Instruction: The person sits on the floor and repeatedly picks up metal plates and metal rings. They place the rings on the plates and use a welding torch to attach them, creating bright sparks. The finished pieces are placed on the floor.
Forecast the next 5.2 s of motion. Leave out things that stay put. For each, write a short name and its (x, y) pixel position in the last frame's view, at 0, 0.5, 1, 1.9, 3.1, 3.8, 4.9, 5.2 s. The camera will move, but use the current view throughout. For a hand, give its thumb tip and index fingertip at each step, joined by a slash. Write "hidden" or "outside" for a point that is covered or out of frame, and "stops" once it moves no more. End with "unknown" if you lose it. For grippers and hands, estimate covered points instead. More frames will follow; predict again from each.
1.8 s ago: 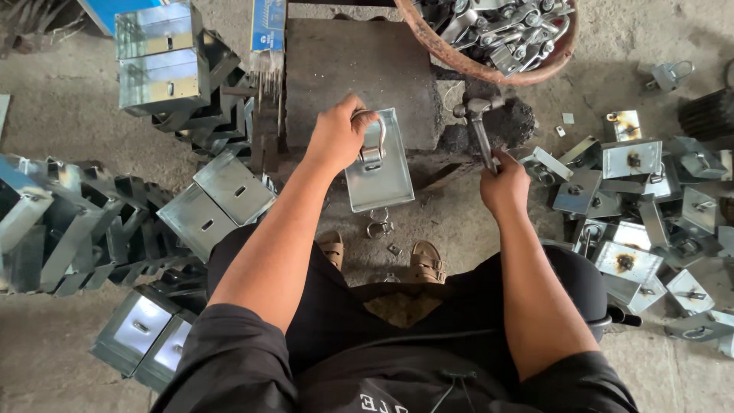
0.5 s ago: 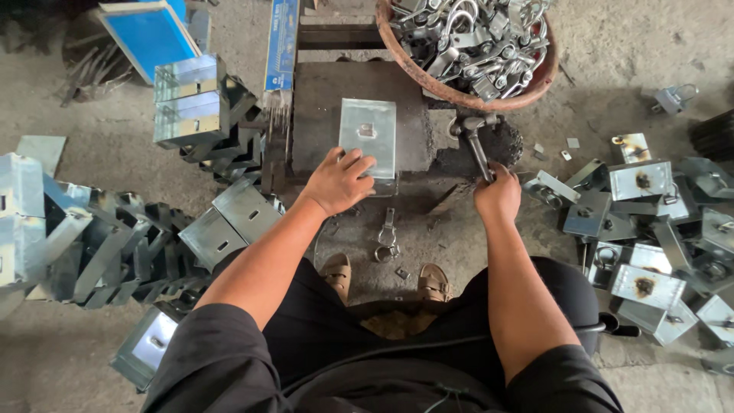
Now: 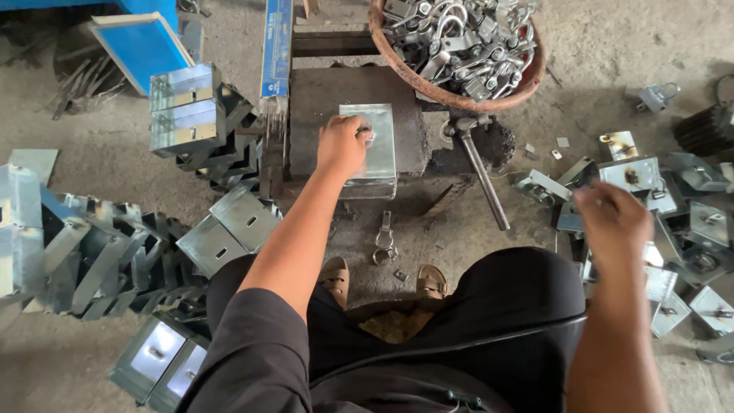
welding electrode holder with cable: (611, 317) (611, 317) (636, 220) (434, 190) (426, 197) (470, 174) (490, 190) (489, 192)
slotted metal box plate: (369, 142) (369, 136) (368, 135) (367, 134) (360, 136) (359, 136) (357, 132) (370, 149)
metal ring latch: hidden hidden hidden hidden hidden hidden (359, 155) (368, 128)
left hand: (368, 134)/(365, 127) (366, 123)/(362, 120) (361, 122)/(361, 116) (360, 121)/(356, 116) (352, 127)/(352, 122) (339, 151)/(301, 136) (318, 176)/(377, 167) (343, 174)/(325, 122)
right hand: (581, 195)/(596, 185) (624, 312)/(586, 312) (658, 199)/(666, 195) (410, 207)/(443, 185) (402, 210)/(430, 189) (436, 177)/(468, 157) (466, 175)/(492, 164) (463, 182)/(492, 162)

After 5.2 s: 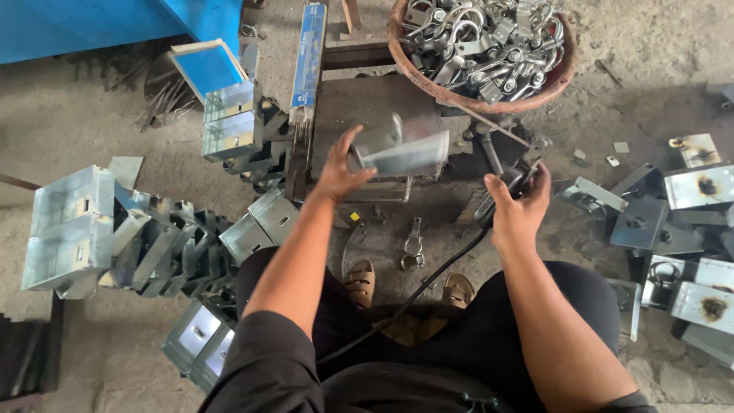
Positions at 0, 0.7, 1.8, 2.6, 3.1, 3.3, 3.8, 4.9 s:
welding electrode holder with cable: (510, 186) (466, 197) (464, 194) (479, 185) (391, 224) (381, 217) stops
slotted metal box plate: (400, 149) (387, 157) (388, 154) (385, 155) (390, 150) stops
metal ring latch: (396, 128) (388, 154) hidden hidden (394, 145) stops
left hand: (376, 174)/(360, 125) (345, 195)/(344, 137) (344, 192)/(344, 133) (360, 184)/(345, 122) (429, 305)/(436, 276) (433, 292)/(440, 270) (437, 288)/(433, 267) (434, 287)/(434, 265)
right hand: (492, 180)/(524, 160) (439, 209)/(469, 181) (440, 205)/(458, 189) (456, 191)/(476, 175) (399, 240)/(413, 201) (395, 235)/(403, 198) (399, 227)/(402, 192) (398, 223)/(403, 190)

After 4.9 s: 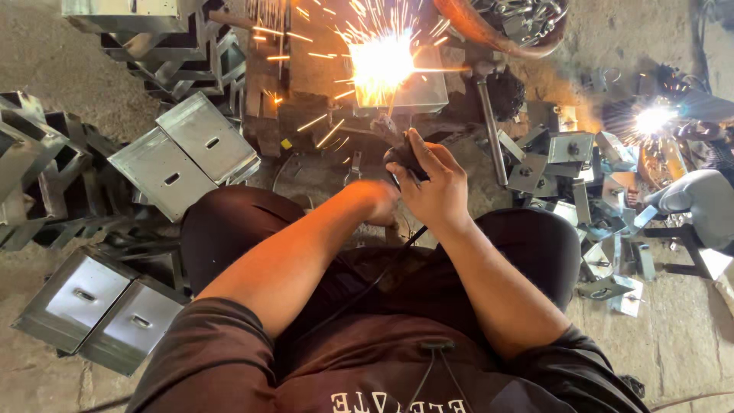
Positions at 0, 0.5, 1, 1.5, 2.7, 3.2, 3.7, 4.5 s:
welding electrode holder with cable: (401, 153) (402, 154) (556, 154) (535, 276) (567, 283) stops
slotted metal box plate: (399, 78) (399, 78) (399, 78) (360, 78) (564, 180) stops
metal ring latch: (402, 71) (402, 71) (402, 71) (357, 69) (567, 180) stops
slotted metal box plate: (135, 326) (135, 326) (135, 326) (135, 326) (135, 326) (135, 326) (111, 321) (344, 117)
left hand: (394, 230)/(390, 208) (390, 229)/(398, 206) (390, 191)/(390, 162) (336, 121)/(345, 33) (287, 166)/(269, 141) (124, 254)/(112, 255) (136, 320)/(138, 319) (339, 110)/(323, 108)
right hand: (393, 165)/(410, 129) (393, 166)/(413, 128) (587, 141)/(561, 134) (526, 276)/(524, 272) (600, 261)/(589, 270) unknown

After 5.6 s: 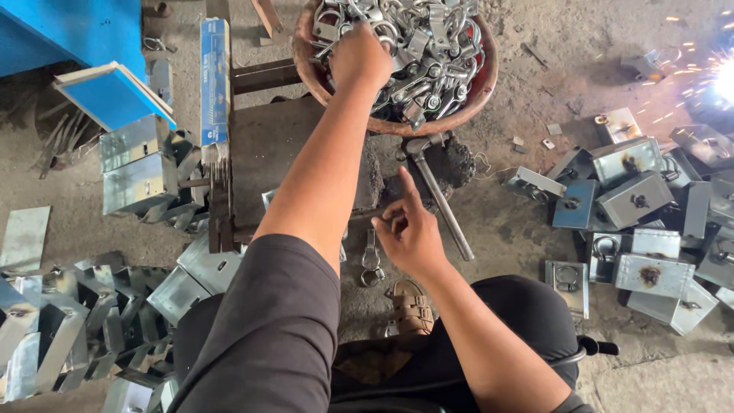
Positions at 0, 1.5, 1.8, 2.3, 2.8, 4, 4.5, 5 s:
ball-peen hammer: (437, 195) (435, 176) (404, 187) (421, 231) (468, 352) (423, 180) (430, 196) (430, 196)
welding electrode holder with cable: (599, 348) (599, 348) (599, 348) (599, 348) (599, 348) (599, 348) (602, 320) (607, 285)
slotted metal box plate: (275, 203) (305, 227) (300, 230) (300, 228) (318, 217) (298, 183) (300, 177) (305, 171)
metal ring latch: hidden (310, 200) (309, 199) (310, 196) (320, 198) (304, 172) (307, 164) (309, 161)
left hand: (386, 41)/(370, 31) (308, 184)/(302, 180) (308, 180)/(310, 178) (305, 175)/(309, 175) (318, 182)/(307, 180) (310, 182)/(300, 176) (303, 163)/(302, 159) (302, 157)/(300, 156)
right hand: (379, 223)/(407, 168) (448, 208)/(453, 184) (420, 227)/(428, 217) (401, 265)/(410, 254) (440, 332)/(457, 279) (449, 212)/(446, 191) (642, 267)/(663, 262) (582, 321)/(569, 320)

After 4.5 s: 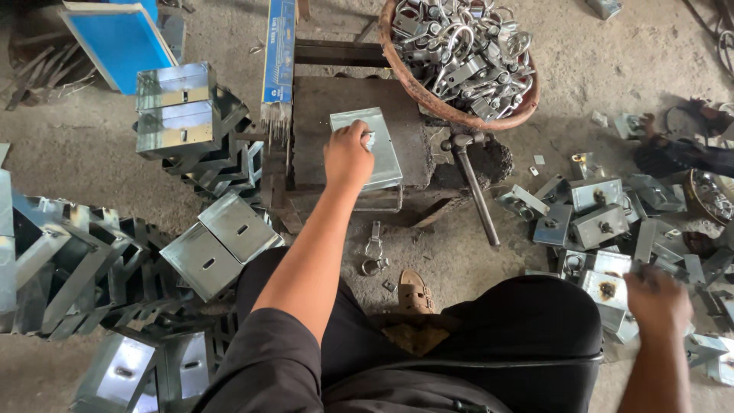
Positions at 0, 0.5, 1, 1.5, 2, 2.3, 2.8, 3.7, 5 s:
welding electrode holder with cable: (623, 311) (637, 273) (655, 227) (453, 196) (440, 191) (442, 191) (442, 190) (451, 183) (481, 178)
left hand: (365, 138)/(365, 133) (362, 133)/(360, 132) (358, 131)/(357, 125) (360, 133)/(335, 117) (356, 135)/(326, 115) (358, 135)/(326, 116) (353, 138)/(323, 117) (355, 134)/(324, 114) (351, 134)/(317, 114)
right hand: (631, 271)/(645, 269) (573, 316)/(560, 316) (689, 219)/(655, 211) (420, 206)/(448, 181) (410, 206)/(434, 181) (410, 206)/(433, 182) (412, 207)/(431, 185) (418, 200)/(439, 180) (443, 183)/(467, 160)

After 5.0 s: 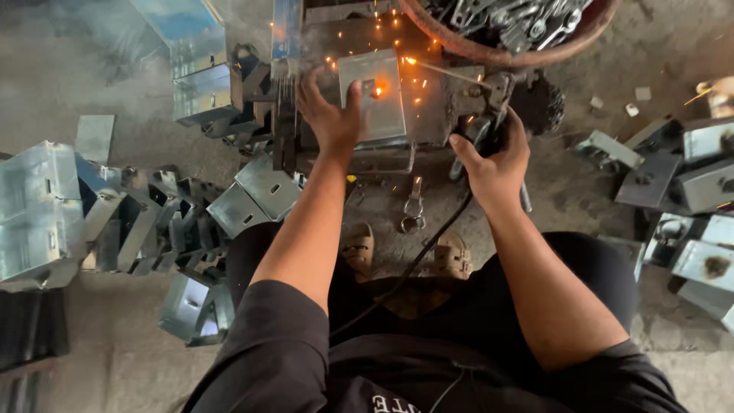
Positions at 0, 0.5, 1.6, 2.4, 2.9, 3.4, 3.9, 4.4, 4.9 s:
welding electrode holder with cable: (486, 132) (521, 126) (534, 131) (473, 147) (463, 145) (462, 145) (465, 146) (501, 129) (382, 188)
slotted metal box plate: (373, 98) (372, 95) (394, 106) (390, 110) stops
metal ring latch: (374, 91) (375, 84) (393, 95) (391, 106) hidden hidden hidden (386, 105) (386, 105)
left hand: (359, 83)/(317, 64) (414, 138)/(346, 113) (361, 145)/(348, 77) (347, 158)/(337, 90) (348, 158)/(337, 90) (348, 156)/(336, 87) (348, 155)/(338, 91) (394, 196)/(373, 144) (427, 266)/(442, 231)
right hand: (456, 137)/(490, 106) (493, 129)/(521, 100) (510, 130)/(529, 117) (446, 152)/(472, 127) (441, 156)/(459, 132) (443, 154)/(456, 134) (448, 153)/(456, 138) (490, 131)/(499, 108) (371, 198)/(375, 165)

